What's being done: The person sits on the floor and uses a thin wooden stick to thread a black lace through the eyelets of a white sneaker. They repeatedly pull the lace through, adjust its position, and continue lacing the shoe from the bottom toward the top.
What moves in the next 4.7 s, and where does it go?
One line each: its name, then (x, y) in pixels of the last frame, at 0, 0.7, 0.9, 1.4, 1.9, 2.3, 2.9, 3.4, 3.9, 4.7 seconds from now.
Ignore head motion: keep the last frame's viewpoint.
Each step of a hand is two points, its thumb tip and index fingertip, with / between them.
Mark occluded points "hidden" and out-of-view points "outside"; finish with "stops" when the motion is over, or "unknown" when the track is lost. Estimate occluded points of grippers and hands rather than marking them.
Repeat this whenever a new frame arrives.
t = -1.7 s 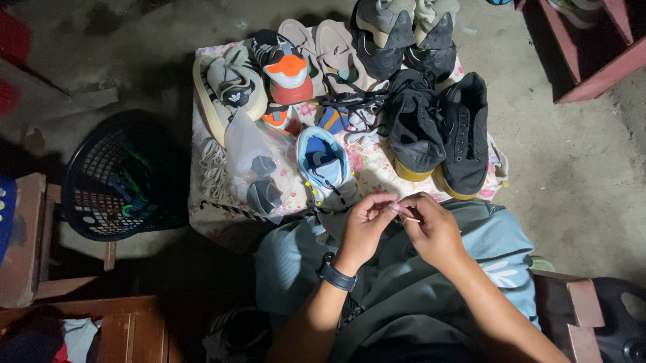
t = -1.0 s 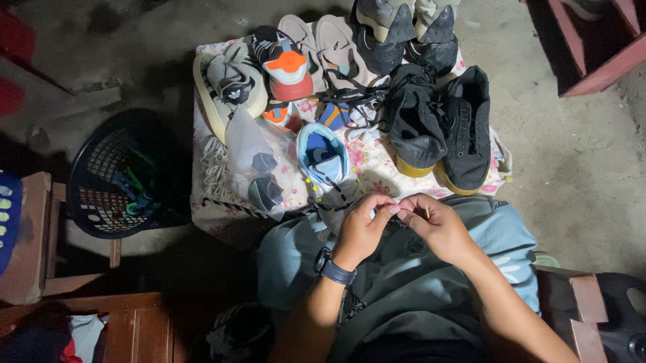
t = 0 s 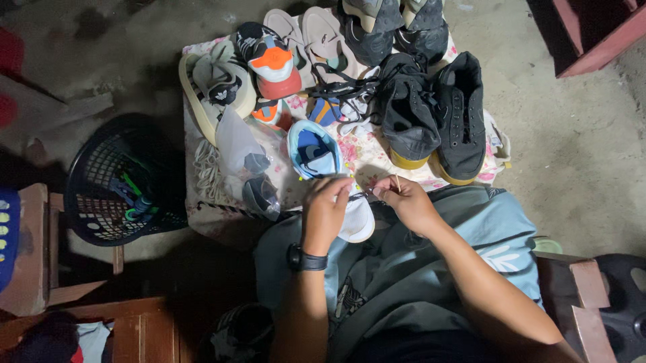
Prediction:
thin wooden stick: (399, 185) (392, 185) (398, 192) (418, 207) (415, 210) (410, 213) (419, 216) (427, 215) (423, 220) (425, 214)
black shoelace: (357, 197) (363, 192) (364, 193) (366, 194) (364, 194) (368, 196) (369, 198) (370, 191) (360, 195) (360, 198)
left hand: (346, 188)/(349, 180) (357, 192)/(354, 186) (353, 191)/(351, 186) (360, 196)/(360, 191) (363, 196)/(363, 192) (363, 197)/(364, 191) (366, 196)/(369, 191) (362, 189)/(366, 182) (353, 189)/(354, 182) (354, 191)/(353, 189)
right hand: (380, 193)/(376, 192) (392, 188)/(384, 179) (398, 197)/(384, 176) (380, 199)/(376, 187) (378, 203)/(371, 188) (377, 200)/(374, 194) (375, 204)/(374, 193) (378, 198)/(375, 194) (367, 195)/(365, 196) (365, 198)/(364, 199)

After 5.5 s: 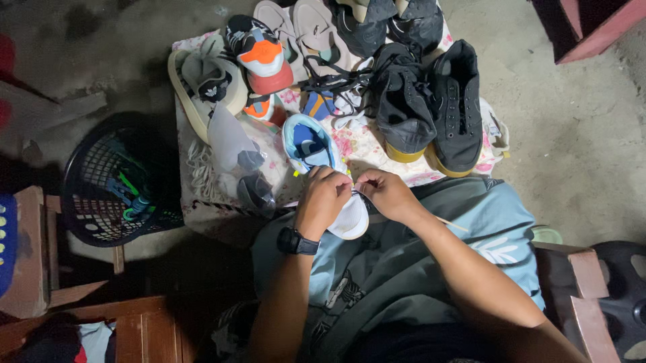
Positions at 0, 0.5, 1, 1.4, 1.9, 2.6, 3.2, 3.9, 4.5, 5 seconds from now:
thin wooden stick: (416, 212) (416, 202) (412, 205) (413, 206) (362, 186) (362, 180) (361, 174) stops
left hand: (349, 187)/(347, 184) (348, 186)/(346, 183) (347, 186)/(346, 183) (348, 185)/(346, 180) (350, 184)/(347, 181) (347, 183)/(346, 180) (348, 170)/(349, 166) (349, 173)/(348, 171) stops

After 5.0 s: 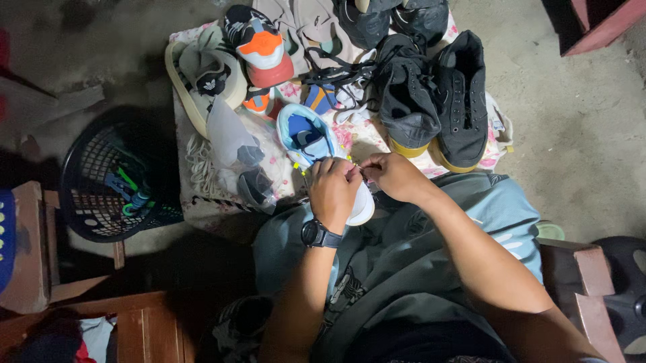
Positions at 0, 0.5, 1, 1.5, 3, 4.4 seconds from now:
thin wooden stick: (363, 168) (362, 173) (363, 172) (411, 194) (414, 182) (367, 165)

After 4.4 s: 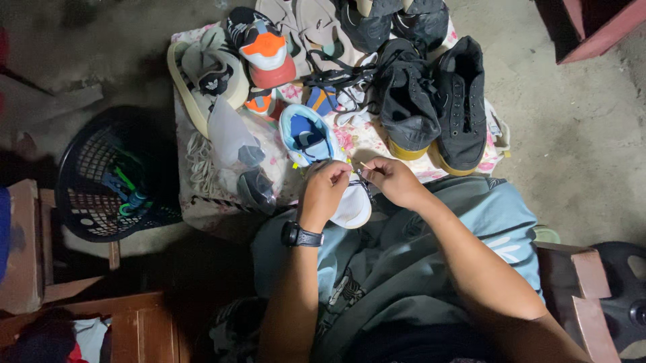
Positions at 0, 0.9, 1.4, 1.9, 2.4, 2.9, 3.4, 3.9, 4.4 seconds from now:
thin wooden stick: (367, 167) (369, 168) (373, 166) (373, 168) (368, 171) (427, 189) (425, 193) stops
right hand: (364, 174)/(363, 177) (367, 174)/(364, 176) (364, 176)/(363, 178) (361, 175)/(363, 178) (372, 179)/(362, 169) stops

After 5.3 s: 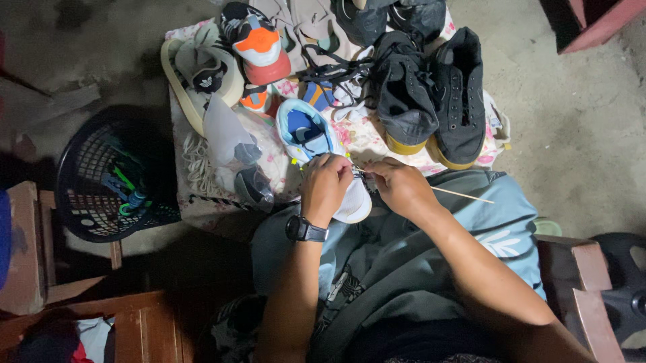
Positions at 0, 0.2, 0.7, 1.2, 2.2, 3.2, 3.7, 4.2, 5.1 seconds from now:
thin wooden stick: (424, 187) (421, 187) (420, 187) (420, 187) (414, 191) (411, 199) (408, 192) (420, 189) (365, 166)
right hand: (376, 176)/(367, 168) (376, 176)/(367, 167) (376, 174)/(368, 166) (377, 179)/(367, 168) (377, 179)/(367, 169) (374, 180)/(365, 171) (375, 174)/(366, 169) (380, 178)/(373, 168) (360, 172)/(360, 173)

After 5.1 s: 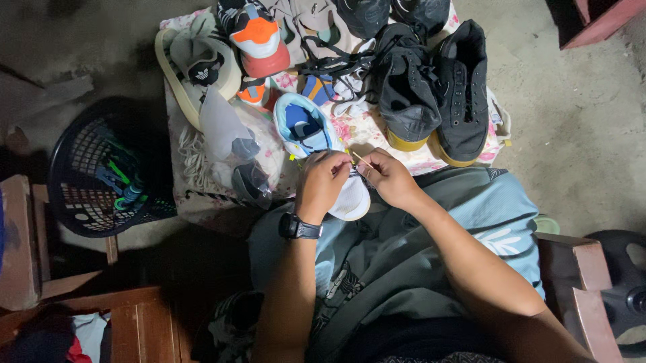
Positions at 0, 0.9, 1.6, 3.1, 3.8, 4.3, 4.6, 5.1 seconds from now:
thin wooden stick: (365, 162) (421, 189) stops
right hand: (360, 168)/(360, 170) (374, 179)/(370, 170) (368, 176)/(360, 163) (366, 172)/(362, 163) (366, 171)/(361, 164) (367, 171)/(362, 162) (369, 173)/(363, 165) (370, 177)/(363, 171)

